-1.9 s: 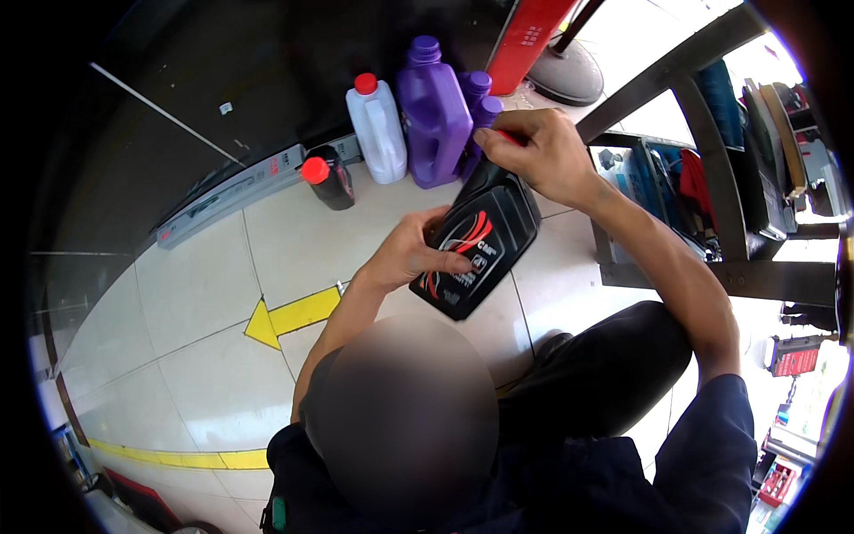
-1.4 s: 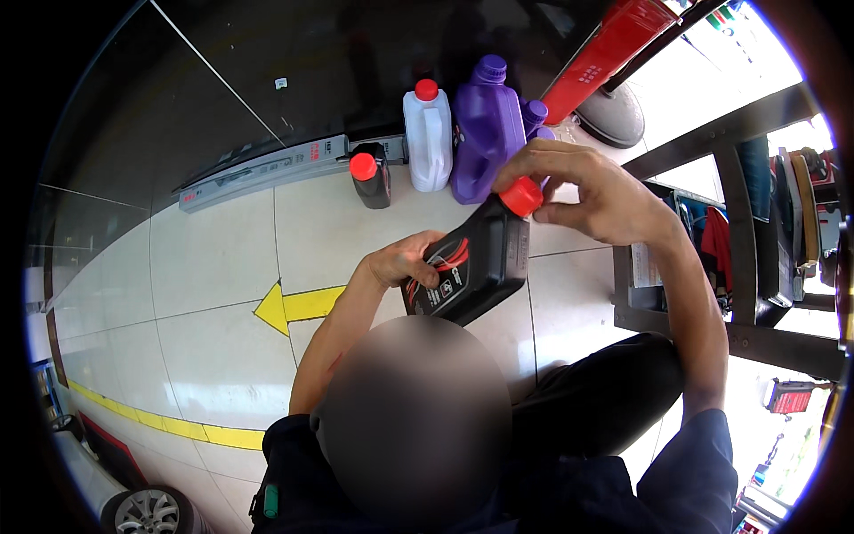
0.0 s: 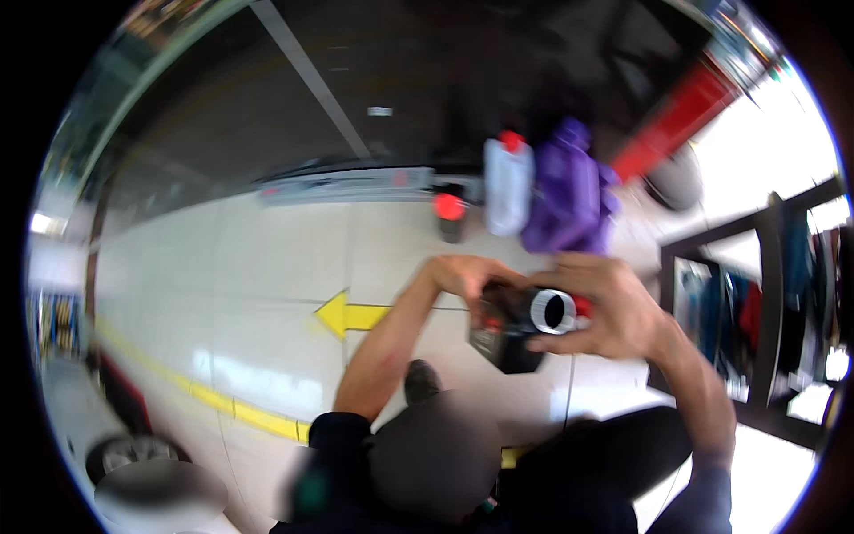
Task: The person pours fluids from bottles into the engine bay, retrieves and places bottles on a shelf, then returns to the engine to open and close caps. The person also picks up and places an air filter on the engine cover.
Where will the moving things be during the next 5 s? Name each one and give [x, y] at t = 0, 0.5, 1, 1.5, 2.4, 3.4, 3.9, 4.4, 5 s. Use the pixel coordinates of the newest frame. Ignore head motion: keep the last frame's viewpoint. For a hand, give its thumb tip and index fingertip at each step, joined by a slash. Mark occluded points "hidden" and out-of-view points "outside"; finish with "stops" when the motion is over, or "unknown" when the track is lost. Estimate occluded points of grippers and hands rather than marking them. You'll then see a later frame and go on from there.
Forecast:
black plastic fluid bottle: [515, 327] [173, 491] hidden hidden hidden hidden hidden hidden hidden
red bottle cap: [582, 311] outside hidden hidden hidden hidden hidden hidden hidden
left hand: [467, 333]/[523, 303] outside/[159, 434] unknown

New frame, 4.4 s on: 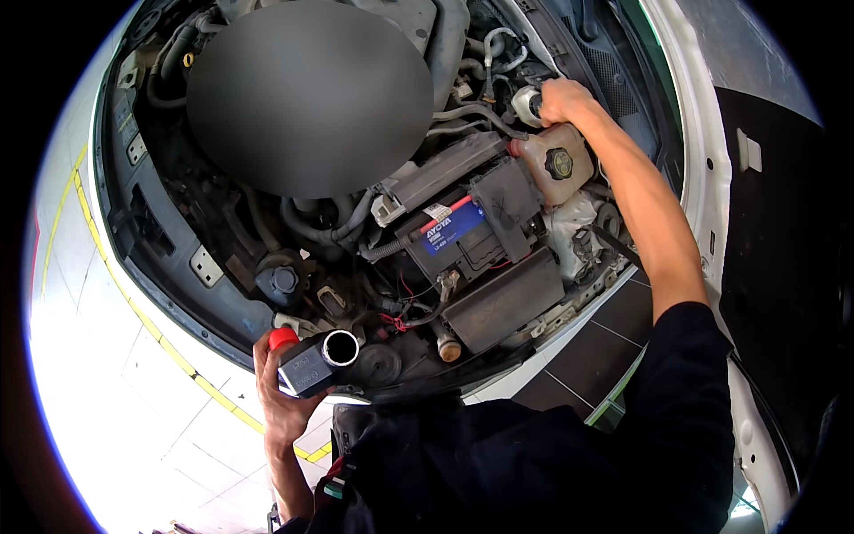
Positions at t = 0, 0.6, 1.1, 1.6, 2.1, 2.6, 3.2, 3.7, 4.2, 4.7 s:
black plastic fluid bottle: [314, 366] [316, 366] [307, 354] [316, 348] [312, 335] [314, 324] [324, 242] [508, 68] [514, 85] [521, 88]
red bottle cap: [283, 339] [278, 335] [276, 326] [290, 317] [283, 304] [286, 290] [299, 203] [490, 25] [507, 44] [515, 49]
small black brake fluid reservoir cap: [539, 104] [551, 109] [552, 113] [535, 99] [540, 105] [539, 99] [543, 99] [581, 237] [563, 269] [563, 271]
left hand: [333, 388]/[298, 344] [324, 380]/[291, 344] [325, 377]/[289, 332] [335, 374]/[304, 327] [329, 362]/[298, 314] [330, 351]/[303, 299] [339, 286]/[316, 213] [471, 87]/[494, 34] [482, 84]/[506, 52] [491, 82]/[514, 57]
right hand: [553, 121]/[554, 104] [552, 110]/[559, 101] [550, 122]/[569, 99] [542, 125]/[534, 93] [535, 116]/[544, 93] [527, 121]/[537, 96] [537, 114]/[531, 90] [561, 234]/[584, 215] [545, 275]/[569, 258] [546, 277]/[571, 262]

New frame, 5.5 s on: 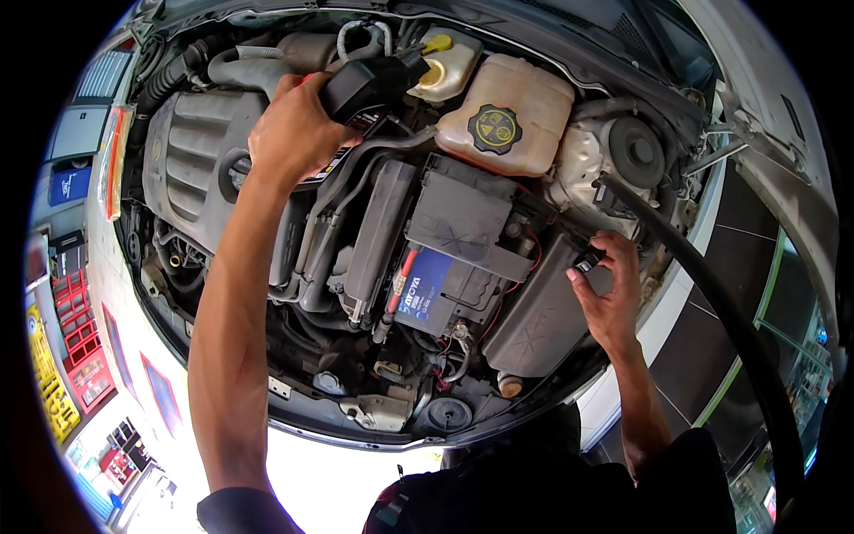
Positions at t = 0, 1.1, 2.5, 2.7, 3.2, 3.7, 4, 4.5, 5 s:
black plastic fluid bottle: [360, 96] [264, 162] [304, 374] [298, 372] [268, 291] [282, 317] [254, 348] [269, 354] [213, 375]
red bottle cap: hidden hidden [276, 363] [269, 359] [226, 291] [244, 313] [222, 345] [235, 344] hidden
small black brake fluid reservoir cap: [588, 259] [581, 248] [457, 41] [457, 41] [521, 184] [483, 66] [503, 13] [489, 27] [438, 67]
left hand: [350, 133]/[327, 76] [294, 207]/[250, 161] [339, 400]/[292, 359] [331, 396]/[286, 355] [306, 329]/[245, 286] [319, 350]/[263, 312] [302, 368]/[256, 337] [307, 370]/[254, 340] [246, 373]/[219, 363]
right hand: [573, 273]/[596, 239] [568, 265]/[593, 227] [467, 56]/[438, 22] [468, 58]/[446, 21] [508, 204]/[528, 159] [483, 91]/[484, 40] [494, 37]/outside [488, 49]/outside [462, 77]/[424, 52]

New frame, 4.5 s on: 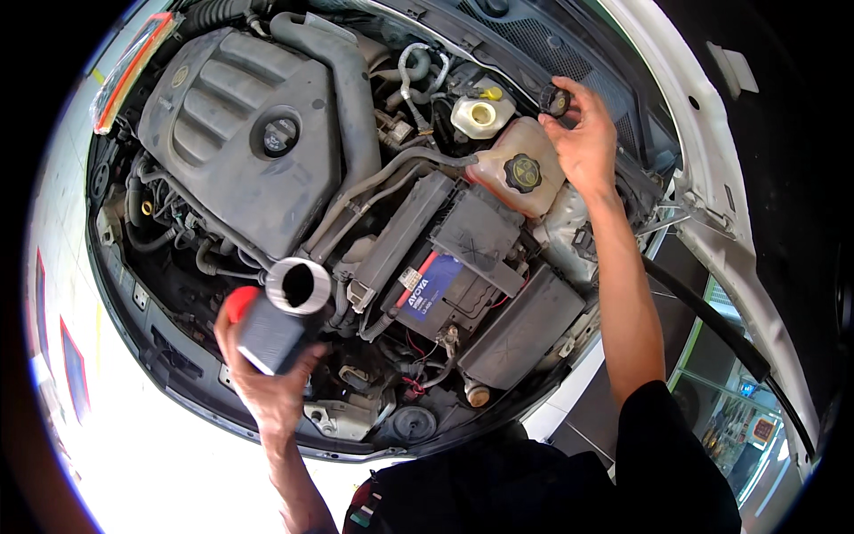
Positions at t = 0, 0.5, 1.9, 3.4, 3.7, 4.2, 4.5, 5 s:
black plastic fluid bottle: [282, 322] [188, 340] [235, 391] [254, 390] stops
red bottle cap: [242, 303] hidden [200, 377] [218, 375] stops
small black brake fluid reservoir cap: [555, 101] [493, 112] [484, 113] [487, 109] [482, 109] [486, 107] stops
left hand: [325, 346]/[264, 304] [235, 344]/[196, 329] [268, 387]/[203, 376] [283, 392]/[228, 379] [284, 394]/[228, 381] [285, 392]/[230, 378] stops
right hand: [547, 116]/[558, 81] [506, 126]/[488, 97] [480, 125]/[495, 106] [479, 124]/[491, 94] [479, 125]/[498, 96] [496, 124]/[490, 95] [486, 124]/[495, 94] [504, 125]/[490, 96]

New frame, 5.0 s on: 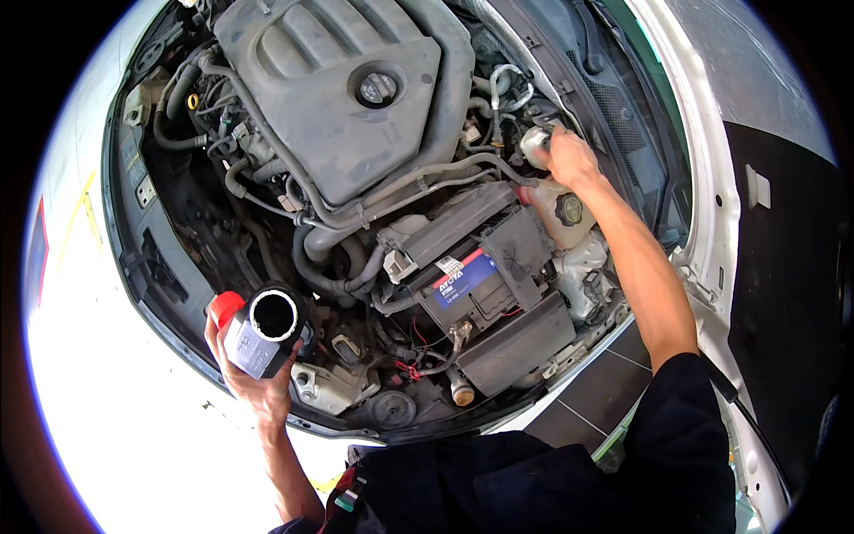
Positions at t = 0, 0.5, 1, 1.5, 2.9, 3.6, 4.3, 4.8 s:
black plastic fluid bottle: [263, 335] [263, 331] [260, 328] [260, 326] [179, 376] [180, 338] stops
small black brake fluid reservoir cap: [548, 143] [591, 164] [611, 166] [623, 148] hidden hidden hidden hidden
left hand: [298, 344]/[240, 313] [298, 340]/[226, 304] [300, 338]/[225, 301] [301, 338]/[222, 299] [207, 371]/[166, 384] [206, 331]/[175, 340] [206, 330]/[183, 335] [207, 331]/[182, 332]
right hand: [555, 161]/[552, 133] [576, 171]/[596, 149] [594, 168]/[618, 156] [602, 144]/[630, 140] [567, 214]/[577, 184] [584, 218]/[570, 183] [576, 218]/[575, 183] [561, 213]/[591, 195]

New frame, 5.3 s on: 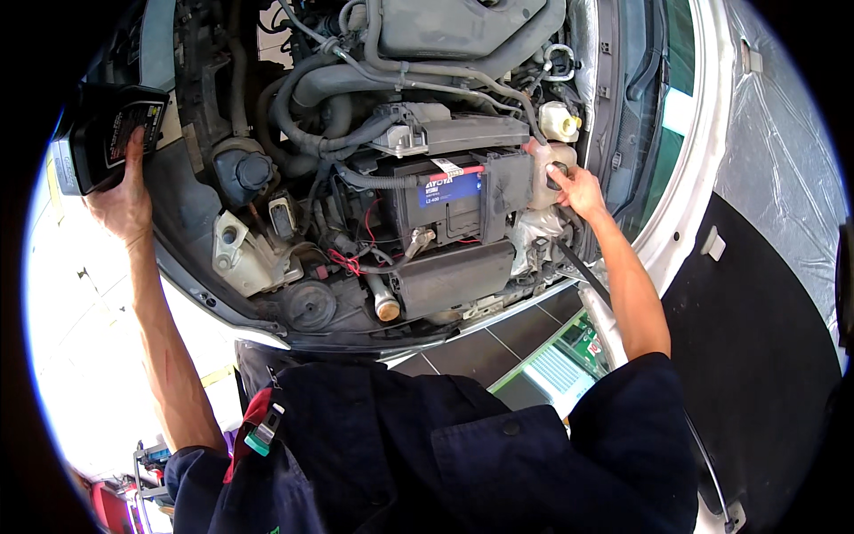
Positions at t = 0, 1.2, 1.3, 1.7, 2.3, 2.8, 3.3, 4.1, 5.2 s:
black plastic fluid bottle: [108, 138] [165, 61] [162, 65] [158, 70] [113, 136] [112, 134] [112, 130] [108, 136] [110, 129]
left hand: [142, 133]/[105, 140] [187, 99]/[133, 97] [184, 101]/[130, 101] [175, 109]/[118, 102] [146, 136]/[104, 141] [145, 131]/[105, 140] [146, 129]/[108, 132] [137, 130]/[104, 138] [146, 124]/[101, 135]
right hand: [547, 169]/[559, 181] [556, 156]/[560, 146] [558, 162]/[563, 149] [556, 167]/[557, 149] [557, 189]/[562, 180] [550, 187]/[549, 170] [548, 190]/[548, 185] [551, 184]/[546, 172] [546, 185]/[542, 162]

